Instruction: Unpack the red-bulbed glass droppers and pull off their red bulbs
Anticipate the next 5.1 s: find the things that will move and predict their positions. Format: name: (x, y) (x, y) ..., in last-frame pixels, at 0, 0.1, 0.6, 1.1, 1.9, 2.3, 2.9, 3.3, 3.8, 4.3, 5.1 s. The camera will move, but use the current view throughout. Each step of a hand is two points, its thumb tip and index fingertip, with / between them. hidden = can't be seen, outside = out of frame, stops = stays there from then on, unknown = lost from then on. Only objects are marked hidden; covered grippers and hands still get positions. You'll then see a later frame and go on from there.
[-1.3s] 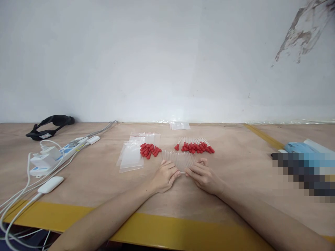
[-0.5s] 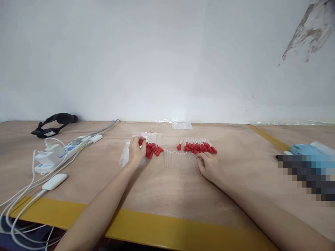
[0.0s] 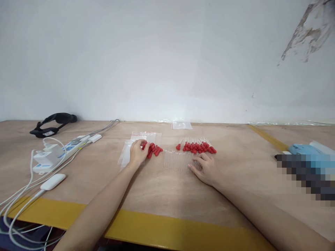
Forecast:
red rubber bulb: (177, 146) (177, 146) (178, 146) (172, 149) (178, 174) (177, 175) (151, 147) (149, 149) (150, 151) hidden hidden
clear glass dropper tube: (182, 141) (182, 141) (183, 140) (181, 144) (189, 175) (191, 176) (207, 156) (201, 161) (200, 163) hidden hidden
red rubber bulb: (179, 147) (179, 147) (179, 147) (179, 147) (179, 147) (179, 147) (179, 147) (179, 147) (179, 147) (182, 146) (172, 165)
clear glass dropper tube: hidden hidden hidden hidden (183, 141) (183, 141) (183, 141) (183, 141) (183, 141) (184, 140) (186, 160)
left hand: (148, 143)/(147, 143) (147, 140)/(147, 140) (181, 146)/(177, 148) (171, 151)/(170, 151) (179, 174)/(177, 177) (179, 175)/(176, 179) (152, 148)/(156, 149) (153, 153)/(151, 153) (157, 154)/(153, 152) (183, 149)/(178, 150) (168, 167)/(169, 167)
right hand: (191, 165)/(193, 160) (191, 164)/(193, 160) (203, 154)/(202, 157) (203, 153)/(201, 153) (187, 174)/(186, 175) (193, 175)/(187, 175) (212, 159)/(207, 155) (204, 162)/(201, 159) (202, 160)/(200, 162) (206, 158)/(206, 165) (199, 161)/(199, 150)

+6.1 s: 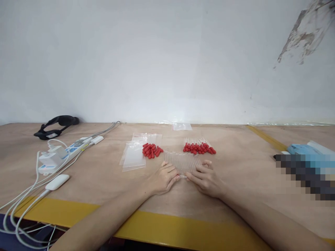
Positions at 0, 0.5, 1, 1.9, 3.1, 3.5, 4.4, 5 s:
red rubber bulb: (177, 176) (149, 147) (139, 144) (141, 149) hidden hidden hidden hidden
clear glass dropper tube: (189, 177) (206, 156) (202, 163) hidden hidden hidden hidden hidden
red rubber bulb: hidden hidden (184, 149) (185, 148) (179, 174) (177, 175) (138, 141) (140, 145)
clear glass dropper tube: hidden hidden hidden (187, 141) (190, 175) (190, 176) (191, 157) (185, 163)
left hand: (179, 177)/(178, 179) (151, 145)/(152, 149) (140, 142)/(139, 146) (189, 144)/(184, 148) (180, 175)/(180, 174) (178, 175)/(177, 177) (139, 142)/(139, 140) (141, 142)/(140, 145)
right hand: (192, 177)/(185, 176) (210, 157)/(204, 155) (204, 161)/(201, 160) (208, 158)/(204, 156) (185, 174)/(183, 176) (189, 175)/(186, 175) (194, 157)/(190, 156) (184, 162)/(187, 160)

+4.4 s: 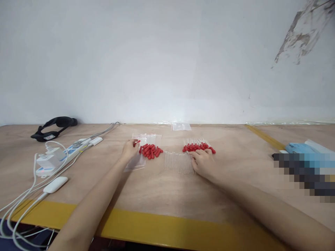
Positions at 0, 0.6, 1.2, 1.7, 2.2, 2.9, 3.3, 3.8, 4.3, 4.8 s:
clear glass dropper tube: (191, 158) (185, 163) hidden hidden hidden hidden hidden hidden hidden hidden
red rubber bulb: hidden hidden (184, 149) (185, 148) (173, 152) (180, 173) (179, 176) (167, 169) (142, 142) (141, 142)
clear glass dropper tube: hidden hidden hidden (188, 141) (178, 146) (191, 173) (191, 176) (198, 165) (208, 161) (208, 164)
left hand: (138, 143)/(138, 141) (140, 143)/(140, 146) (179, 151)/(179, 148) (187, 150)/(184, 150) (171, 155)/(170, 156) (181, 176)/(182, 173) (181, 177)/(177, 180) (172, 170)/(169, 176) (146, 142)/(145, 144) (143, 137)/(142, 143)
right hand: (194, 157)/(189, 156) (184, 162)/(186, 160) (206, 152)/(205, 156) (205, 152)/(201, 155) (207, 151)/(205, 149) (187, 173)/(184, 175) (188, 176)/(187, 176) (203, 168)/(195, 167) (211, 161)/(208, 163) (209, 158)/(209, 164)

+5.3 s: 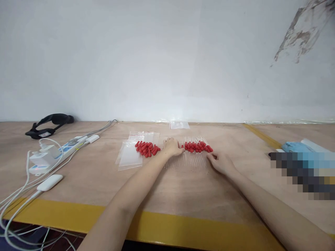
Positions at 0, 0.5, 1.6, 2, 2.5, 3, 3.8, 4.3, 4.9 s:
red rubber bulb: (182, 146) (170, 150) (174, 173) (156, 153) (141, 138) hidden hidden hidden hidden
clear glass dropper tube: (184, 140) (177, 143) (185, 174) (193, 157) (190, 162) hidden hidden hidden hidden
red rubber bulb: hidden hidden hidden hidden hidden hidden (183, 145) (168, 162) (174, 173)
clear glass dropper tube: hidden hidden hidden hidden hidden hidden (182, 138) (183, 161) (186, 174)
left hand: (185, 149)/(180, 150) (168, 152)/(168, 152) (177, 174)/(175, 174) (157, 153)/(159, 154) (144, 140)/(142, 136) (162, 138)/(161, 138) (181, 140)/(180, 144) (165, 164)/(164, 165) (176, 176)/(175, 175)
right hand: (209, 155)/(207, 158) (204, 153)/(202, 148) (183, 175)/(182, 176) (197, 158)/(193, 154) (192, 160)/(191, 159) (199, 154)/(199, 156) (205, 151)/(204, 156) (199, 157)/(196, 150) (183, 174)/(181, 176)

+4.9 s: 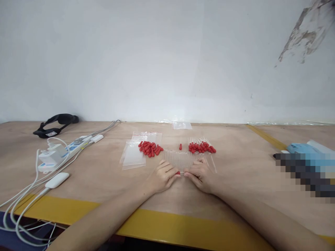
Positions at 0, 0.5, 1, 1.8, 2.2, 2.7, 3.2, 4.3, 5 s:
red rubber bulb: (177, 173) (177, 175) (143, 138) (142, 136) hidden hidden hidden hidden hidden
clear glass dropper tube: (189, 174) (190, 176) (208, 154) (206, 161) hidden hidden hidden hidden hidden
red rubber bulb: (181, 146) (181, 146) (181, 146) (181, 146) (181, 146) (175, 146) (179, 171) (180, 174) (177, 176)
clear glass dropper tube: (181, 139) (181, 139) (181, 139) (181, 139) (181, 139) (184, 140) (191, 171) (192, 175) (191, 175)
left hand: (179, 176)/(178, 175) (177, 177)/(174, 179) (144, 140)/(146, 138) (146, 134)/(145, 138) (180, 144)/(176, 145) (176, 147)/(174, 148) (181, 174)/(180, 171) (182, 178)/(181, 174) (178, 175)/(174, 177)
right hand: (186, 174)/(185, 176) (191, 177)/(187, 175) (212, 157)/(208, 154) (205, 160)/(206, 158) (208, 155)/(208, 155) (206, 155)/(206, 148) (187, 173)/(185, 174) (188, 176)/(188, 177) (196, 174)/(189, 174)

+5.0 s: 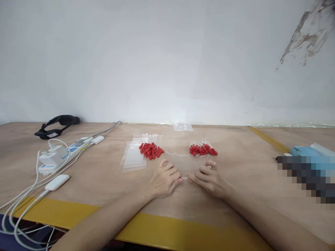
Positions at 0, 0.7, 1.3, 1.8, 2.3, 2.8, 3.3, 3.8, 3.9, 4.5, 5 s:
red rubber bulb: (178, 179) (156, 144) hidden hidden hidden hidden hidden hidden hidden hidden hidden
clear glass dropper tube: (192, 178) (214, 164) hidden hidden hidden hidden hidden hidden hidden hidden hidden
red rubber bulb: hidden hidden (191, 147) (184, 145) (177, 165) (181, 171) (181, 174) (177, 176) (169, 169) (138, 144) (145, 137)
clear glass dropper tube: hidden hidden (193, 141) (189, 140) (191, 162) (193, 171) (193, 175) (191, 176) (195, 170) (214, 161) (214, 163)
left hand: (179, 178)/(175, 180) (162, 144)/(161, 141) (196, 146)/(191, 148) (181, 147)/(180, 149) (173, 167)/(172, 166) (183, 175)/(185, 171) (182, 176)/(181, 176) (178, 176)/(179, 178) (173, 172)/(174, 175) (141, 145)/(143, 143) (148, 140)/(146, 138)
right hand: (197, 177)/(190, 177) (215, 163)/(214, 166) (212, 160)/(209, 161) (212, 159)/(209, 158) (195, 166)/(192, 157) (188, 173)/(185, 172) (189, 178)/(185, 177) (196, 180)/(186, 178) (201, 174)/(191, 171) (216, 159)/(216, 162) (212, 157)/(213, 162)

